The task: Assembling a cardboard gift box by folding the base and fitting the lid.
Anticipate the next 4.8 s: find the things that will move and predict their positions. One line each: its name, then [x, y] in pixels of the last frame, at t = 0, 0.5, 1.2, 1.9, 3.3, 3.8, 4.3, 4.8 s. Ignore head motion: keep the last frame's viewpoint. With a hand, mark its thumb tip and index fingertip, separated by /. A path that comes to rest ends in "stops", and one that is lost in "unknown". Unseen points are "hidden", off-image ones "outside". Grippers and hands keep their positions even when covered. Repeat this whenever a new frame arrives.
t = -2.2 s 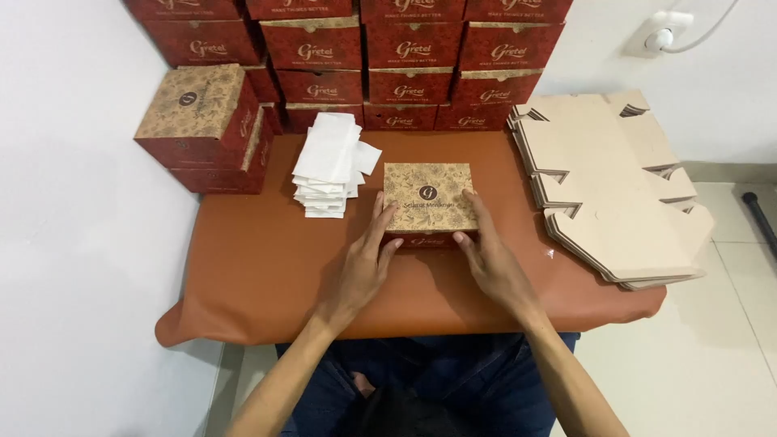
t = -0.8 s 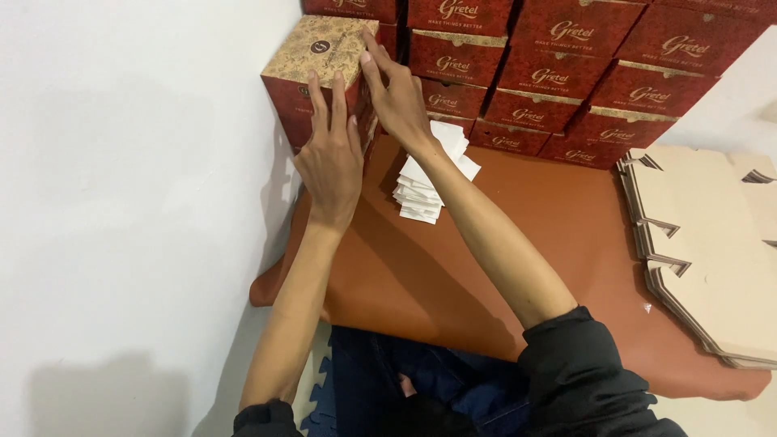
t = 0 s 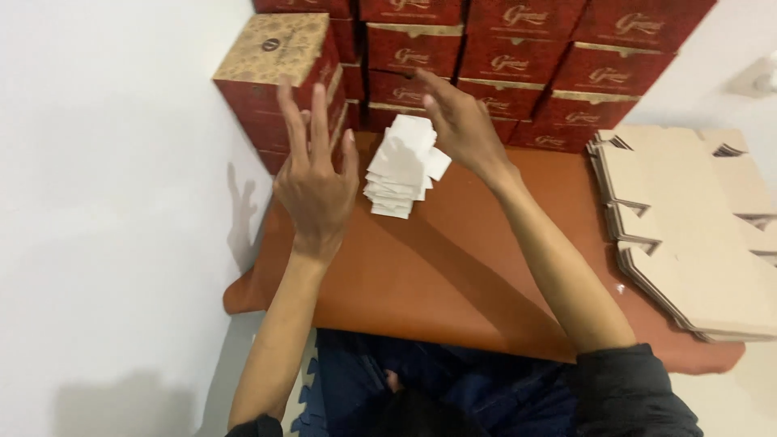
die-cut cardboard box blank: [694, 228] [694, 228] [694, 230] [695, 231] [724, 209] [509, 243] stops
left hand: [344, 132]/[320, 87] [561, 182]/[554, 174] [640, 230]/[617, 214] [661, 209]/[653, 202] [668, 239]/[660, 196] [451, 247]/[456, 202] [455, 251]/[442, 208] [475, 298]/[458, 252]
right hand: [426, 102]/[421, 71] [690, 180]/[685, 167] outside [759, 251]/outside outside [591, 261]/[600, 251] [577, 279]/[609, 256] [555, 320]/[591, 285]

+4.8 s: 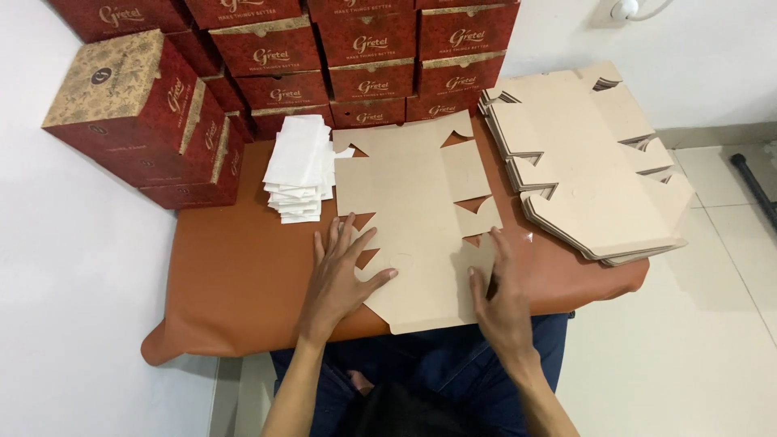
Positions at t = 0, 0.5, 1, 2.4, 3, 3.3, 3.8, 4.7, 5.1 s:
left hand: [398, 273]/[376, 233] [396, 270]/[371, 233] [347, 283]/[339, 269] [387, 290]/[369, 243] [382, 290]/[386, 272] [418, 354]/[399, 291] [411, 315]/[393, 295] [426, 293]/[415, 262] [424, 288]/[413, 256]
right hand: [472, 274]/[494, 233] [427, 290]/[440, 248] [450, 268]/[449, 256] [466, 279]/[473, 236] [491, 281]/[470, 261] [460, 354]/[453, 287] [447, 310]/[455, 287] [474, 253]/[501, 213] [466, 233]/[486, 196]

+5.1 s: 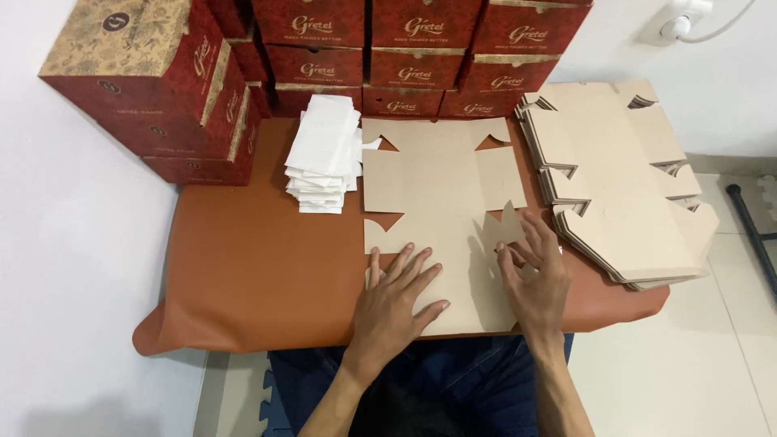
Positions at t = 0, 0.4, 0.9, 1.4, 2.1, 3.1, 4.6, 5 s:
die-cut cardboard box blank: [442, 218] [438, 219] [440, 220] [445, 222] [444, 220] [446, 222] [460, 213] [445, 194]
left hand: [449, 305]/[438, 269] [445, 300]/[436, 268] [389, 249]/[367, 224] [431, 263]/[418, 230] [432, 265]/[416, 204] [401, 262]/[393, 239] [394, 193]/[391, 194] [386, 176]/[377, 159]
right hand: [498, 251]/[526, 215] [466, 260]/[461, 242] [463, 257]/[458, 244] [463, 263]/[457, 249] [457, 268]/[455, 240] [495, 278]/[499, 242] [506, 226]/[521, 192] [477, 177]/[505, 147]

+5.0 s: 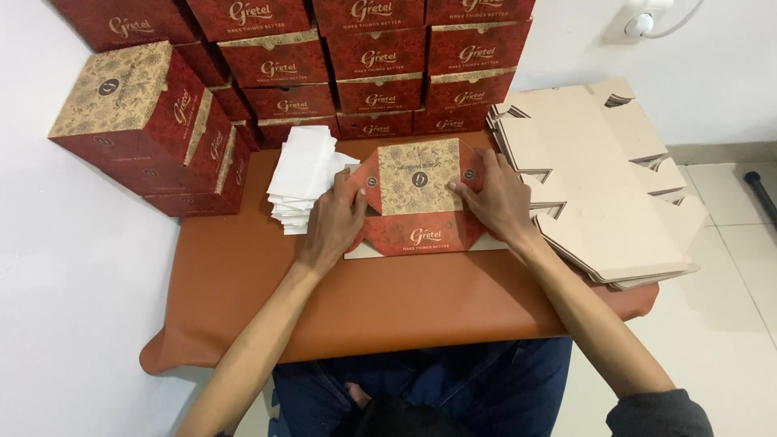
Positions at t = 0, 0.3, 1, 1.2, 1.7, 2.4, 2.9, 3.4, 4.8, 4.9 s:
left hand: [360, 193]/[352, 178] [366, 199]/[355, 173] [410, 239]/[412, 205] [409, 237]/[412, 207] [410, 238]/[415, 202] [391, 230]/[365, 181] [384, 216]/[357, 165] [389, 216]/[365, 165] [374, 215]/[372, 205] [373, 215]/[374, 208]
right hand: [454, 185]/[478, 154] [450, 188]/[466, 162] [427, 207]/[451, 175] [427, 204]/[439, 173] [418, 219]/[429, 180] [451, 225]/[457, 160] [459, 203]/[477, 159] [460, 207]/[476, 179] [459, 206]/[476, 213] [458, 206]/[477, 216]

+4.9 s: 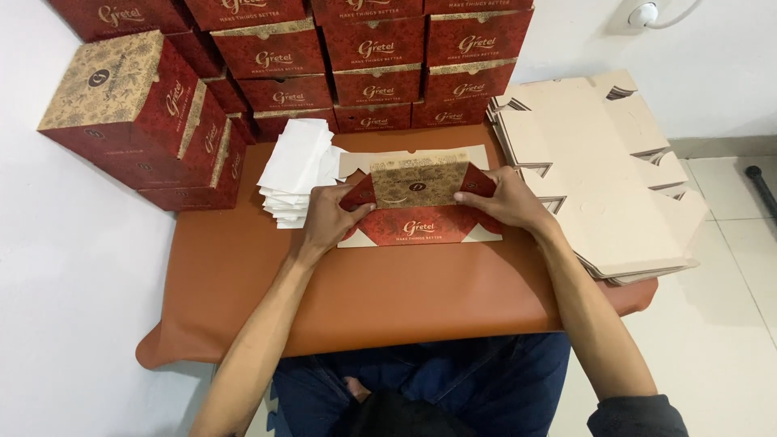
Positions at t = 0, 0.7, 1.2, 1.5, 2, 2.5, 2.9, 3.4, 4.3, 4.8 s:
left hand: [371, 209]/[371, 201] [370, 215]/[369, 205] [360, 211]/[365, 195] [349, 203]/[360, 201] [343, 203]/[361, 195] [339, 247]/[374, 234] [343, 258]/[368, 248] [399, 246]/[406, 221] [421, 251]/[425, 220] [423, 253]/[427, 221]
right hand: [456, 200]/[475, 209] [472, 201]/[473, 203] [488, 202]/[478, 180] [490, 202]/[481, 183] [487, 195]/[477, 182] [491, 226]/[471, 219] [472, 257]/[471, 244] [447, 231]/[429, 213] [426, 180]/[419, 170] [406, 185]/[396, 173]

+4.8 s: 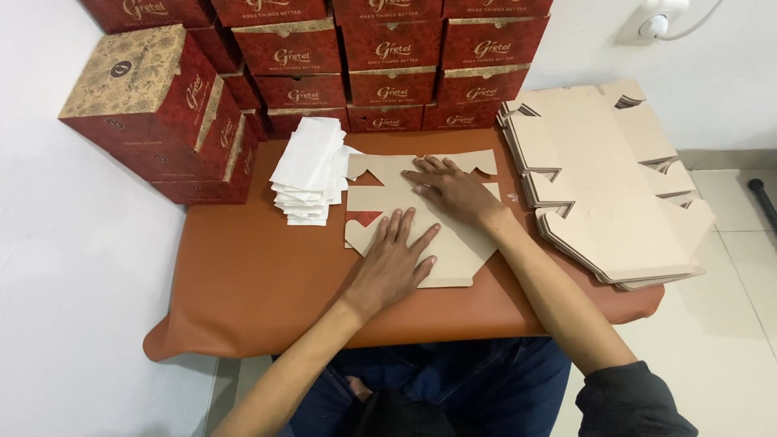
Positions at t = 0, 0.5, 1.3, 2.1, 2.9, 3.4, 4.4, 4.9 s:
die-cut cardboard box blank: [424, 218] [425, 218] [429, 237] [436, 234] [438, 225] [438, 224] [432, 220] [432, 219]
left hand: [433, 256]/[437, 224] [427, 260]/[435, 233] [400, 267]/[414, 246] [411, 236]/[409, 212] [423, 228]/[422, 192] [425, 228]/[426, 177] [415, 282]/[415, 245] [396, 270]/[392, 247]
right hand: [417, 188]/[408, 176] [424, 190]/[414, 178] [470, 237]/[469, 219] [461, 282]/[454, 267] [477, 292]/[474, 273] [498, 282]/[523, 259] [434, 290]/[444, 251] [432, 293]/[442, 257]

